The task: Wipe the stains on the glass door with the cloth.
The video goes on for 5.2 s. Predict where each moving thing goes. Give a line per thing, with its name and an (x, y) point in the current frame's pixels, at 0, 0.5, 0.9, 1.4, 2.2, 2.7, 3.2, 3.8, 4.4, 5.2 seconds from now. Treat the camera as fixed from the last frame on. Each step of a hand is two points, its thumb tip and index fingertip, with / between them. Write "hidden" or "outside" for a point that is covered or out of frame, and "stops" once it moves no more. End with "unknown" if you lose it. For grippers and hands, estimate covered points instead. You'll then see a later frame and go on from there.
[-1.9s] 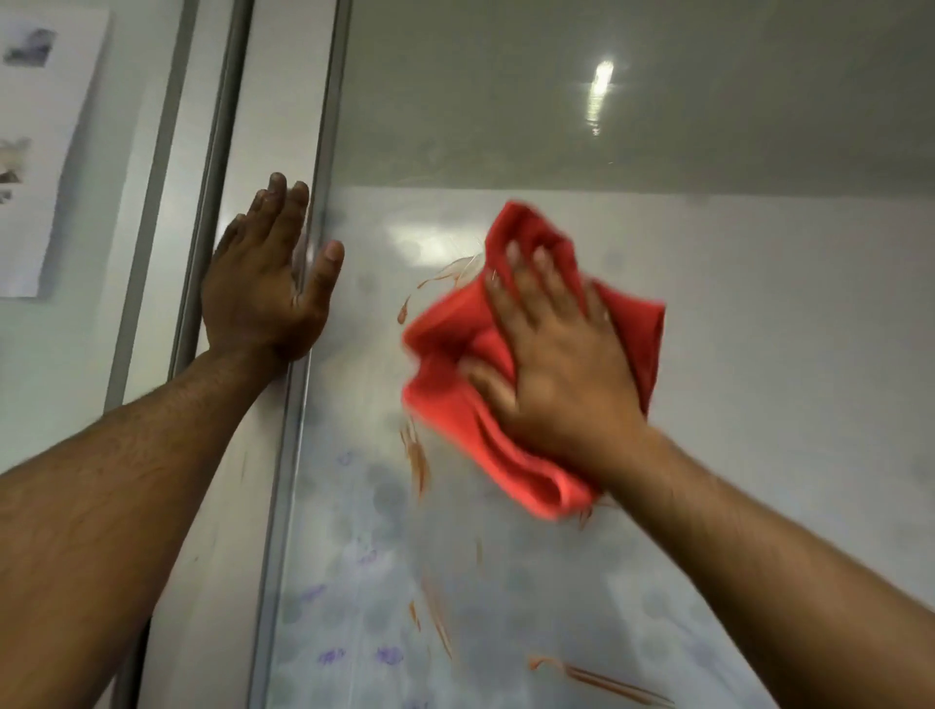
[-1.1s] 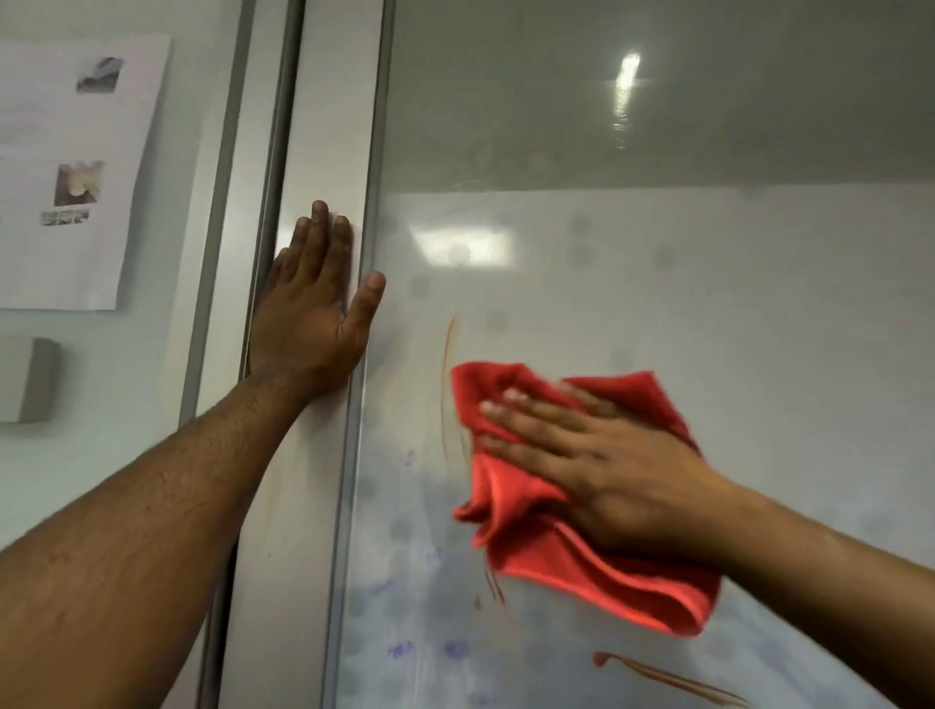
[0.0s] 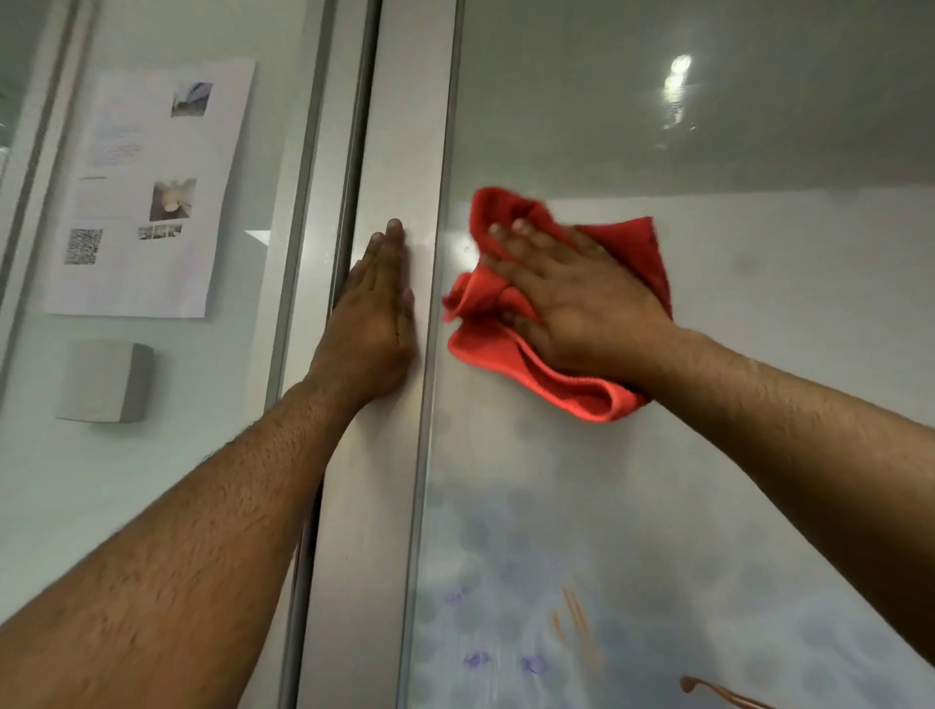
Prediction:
red cloth: (558, 304) (536, 456) (565, 385) (567, 438) outside outside outside outside outside outside
left hand: (403, 286)/(391, 224) (383, 296)/(390, 227) (419, 299)/(405, 235) (410, 376)/(394, 313) (675, 376)/(637, 300) (810, 383)/(733, 295) (889, 427)/(809, 326) outside outside/(882, 446) (570, 432)/(520, 357)
right hand: (505, 313)/(488, 256) (494, 458)/(450, 401) (522, 371)/(515, 312) (524, 455)/(513, 389) outside outside outside outside outside outside/(742, 703)

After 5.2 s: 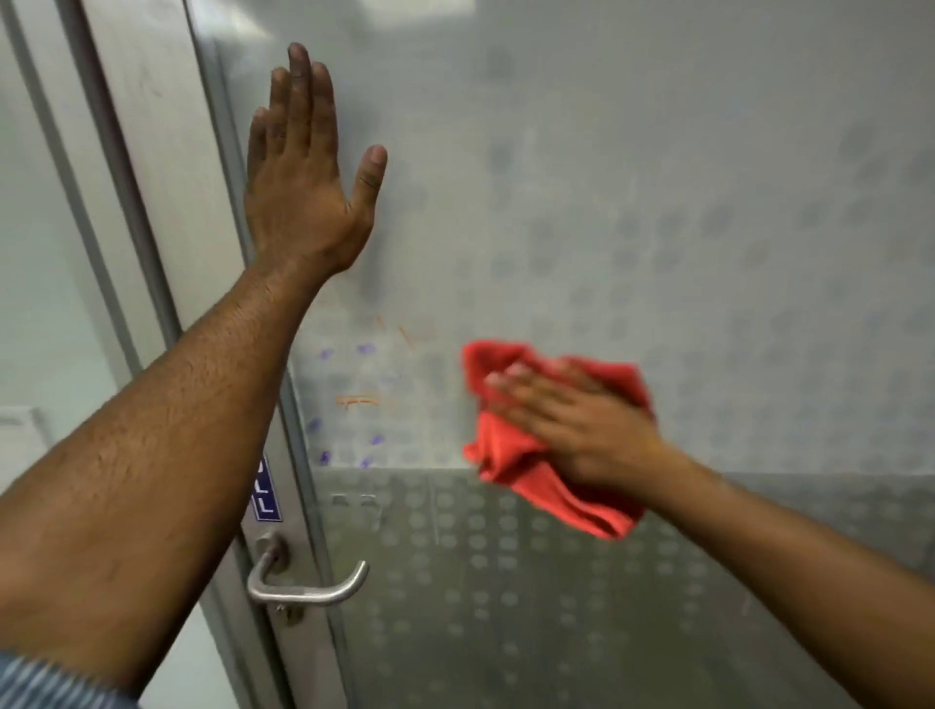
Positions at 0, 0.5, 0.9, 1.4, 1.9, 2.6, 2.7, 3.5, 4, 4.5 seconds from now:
red cloth: (555, 433) (479, 391) (387, 420) (349, 301) (365, 323) (408, 383) (385, 402) (365, 487) (414, 421) (482, 419)
left hand: (363, 149)/(301, 67) (274, 173)/(215, 98) (221, 186)/(171, 120) (220, 191)/(174, 126) (230, 220)/(188, 159) (230, 222)/(188, 160) (230, 222)/(189, 160) (237, 242)/(191, 184) (259, 260)/(198, 202) (347, 313)/(281, 257)
right hand: (548, 402)/(511, 347) (459, 381)/(416, 330) (372, 416)/(323, 376) (316, 316)/(283, 271) (329, 324)/(297, 269) (361, 423)/(346, 339) (343, 436)/(327, 351) (346, 489)/(312, 464) (395, 434)/(367, 392) (463, 421)/(443, 366)

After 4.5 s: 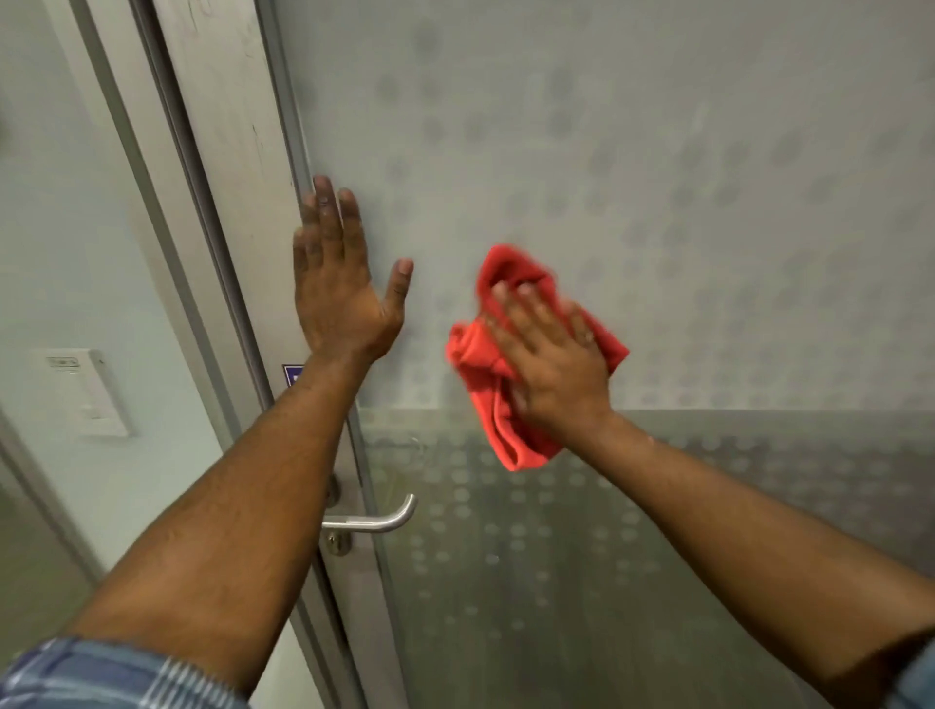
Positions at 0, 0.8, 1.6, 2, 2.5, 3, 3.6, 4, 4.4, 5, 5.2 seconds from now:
red cloth: (530, 357) (671, 521) (826, 577) (901, 407) (680, 444) (541, 415) (529, 138) (538, 105) (553, 121) (556, 264) (546, 363)
left hand: (399, 251)/(331, 193) (618, 272)/(575, 201) (708, 305)/(685, 233) (692, 298)/(674, 227) (595, 273)/(568, 202) (488, 252)/(462, 182) (454, 159)/(412, 144) (482, 123)/(429, 142) (518, 144)/(501, 143) (464, 235)/(457, 238) (468, 313)/(457, 323)
right hand: (511, 360)/(492, 305) (675, 520)/(629, 486) (810, 576)/(757, 534) (871, 400)/outside (629, 441)/(695, 381) (516, 426)/(517, 355) (468, 141)/(555, 11) (537, 53)/outside (589, 44)/outside (607, 194)/(656, 184) (609, 299)/(654, 258)

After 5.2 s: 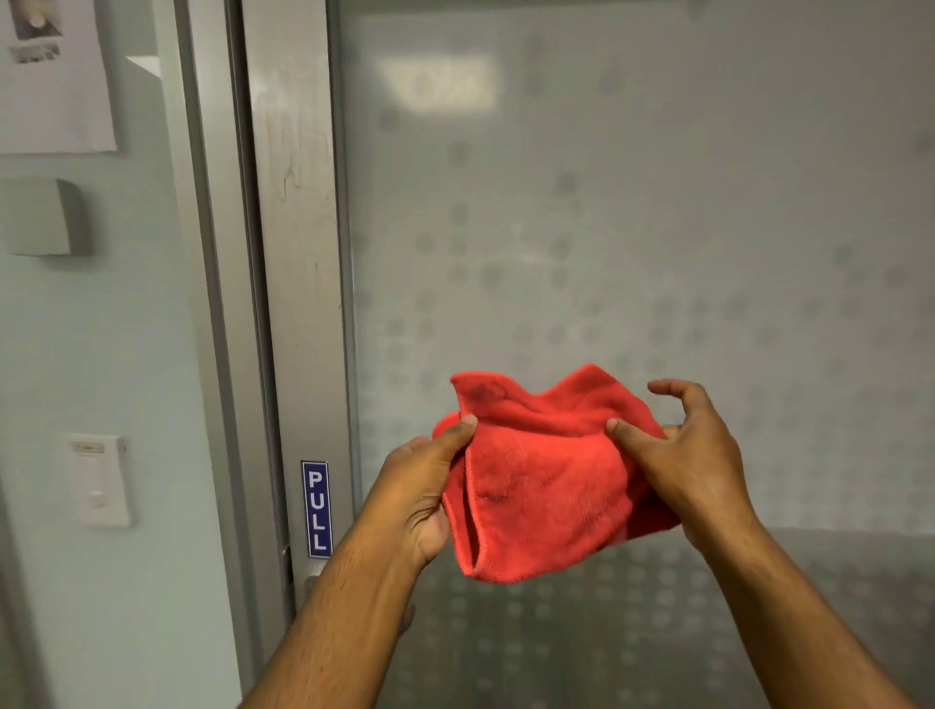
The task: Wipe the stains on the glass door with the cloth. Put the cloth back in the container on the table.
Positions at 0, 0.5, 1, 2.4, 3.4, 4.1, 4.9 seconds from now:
red cloth: (552, 474) (524, 585) (496, 675) hidden hidden hidden hidden
left hand: (486, 427)/(471, 432) (464, 571)/(463, 536) (420, 708)/(410, 669) unknown
right hand: (605, 421)/(641, 389) (586, 585)/(574, 538) (570, 680)/(567, 653) unknown

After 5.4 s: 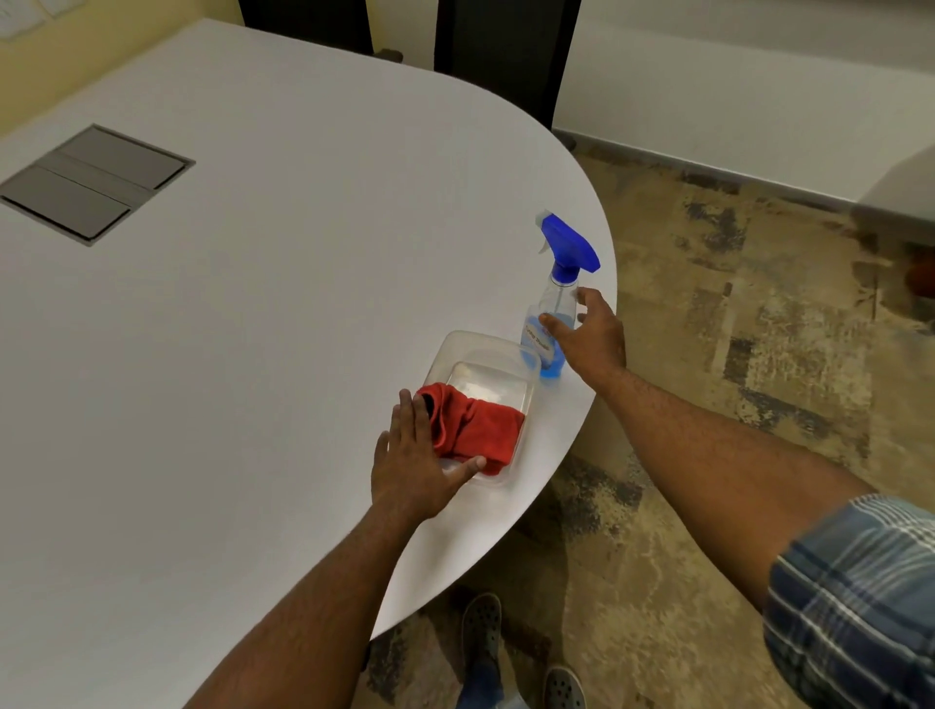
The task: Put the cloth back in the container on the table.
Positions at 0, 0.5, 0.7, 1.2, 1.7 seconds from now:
spray bottle with blue nozzle: (557, 304) (556, 309) (554, 275) (509, 284) (510, 335)
right hand: (544, 316)/(572, 294) (547, 314)/(566, 292) (541, 282)/(565, 254) (500, 301)/(529, 264) (499, 351)/(527, 315)

